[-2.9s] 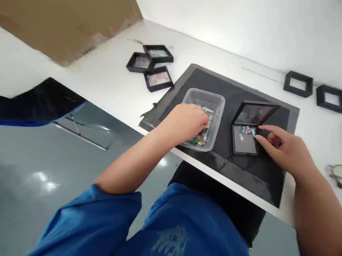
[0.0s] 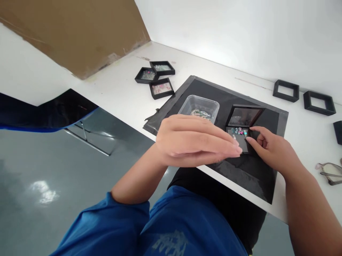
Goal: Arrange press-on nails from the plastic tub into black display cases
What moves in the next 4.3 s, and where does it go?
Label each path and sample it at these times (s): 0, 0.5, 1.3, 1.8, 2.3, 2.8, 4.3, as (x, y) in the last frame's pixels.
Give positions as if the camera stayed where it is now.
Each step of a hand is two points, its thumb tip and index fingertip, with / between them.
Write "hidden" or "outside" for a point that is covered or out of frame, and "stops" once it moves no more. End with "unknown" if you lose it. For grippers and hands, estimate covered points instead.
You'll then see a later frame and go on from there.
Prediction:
press-on nail with yellow gem: (236, 143) (244, 151) (254, 161) (245, 156) (251, 162) (249, 156) (243, 153)
left hand: (237, 154)/(225, 156) (282, 247)/outside (261, 160)/(232, 159) (254, 155)/(236, 155) (256, 160)/(242, 160) (249, 153)/(241, 160) (242, 147)/(239, 156)
right hand: (248, 139)/(250, 132) (257, 134)/(252, 133) (258, 160)/(254, 157) (249, 158)/(247, 158) (252, 159)/(253, 165) (253, 151)/(251, 159) (241, 157)/(244, 156)

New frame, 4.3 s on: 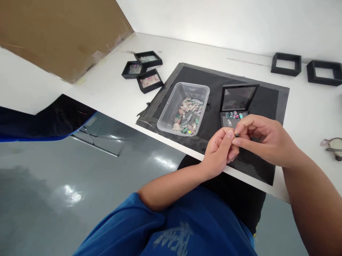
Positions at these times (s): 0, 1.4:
press-on nail with yellow gem: (236, 136) (235, 126)
left hand: (233, 128)/(234, 140) (259, 167)/(237, 181)
right hand: (232, 140)/(237, 138) (239, 129)/(234, 128)

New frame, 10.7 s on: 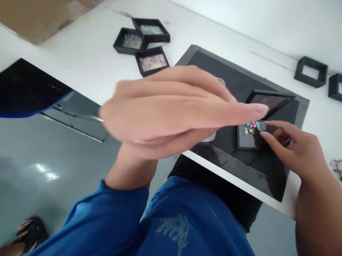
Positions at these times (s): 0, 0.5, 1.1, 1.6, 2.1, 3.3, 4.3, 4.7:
dark teal press-on nail: hidden (326, 206) (317, 205) (294, 181) (295, 184) (254, 135) (253, 132) (253, 131)
left hand: (173, 68)/(191, 88) (298, 200)/outside (301, 208)/(313, 150) (297, 188)/(267, 152) (294, 202)/(263, 162) (273, 190)/(254, 192) (267, 182)/(275, 177) (265, 182)/(270, 180)
right hand: (264, 136)/(266, 128) (321, 170)/(325, 165) (315, 227)/(334, 217) (284, 194)/(298, 183) (292, 200)/(290, 183) (256, 142)/(254, 138) (253, 134)/(255, 136) (252, 134)/(253, 134)

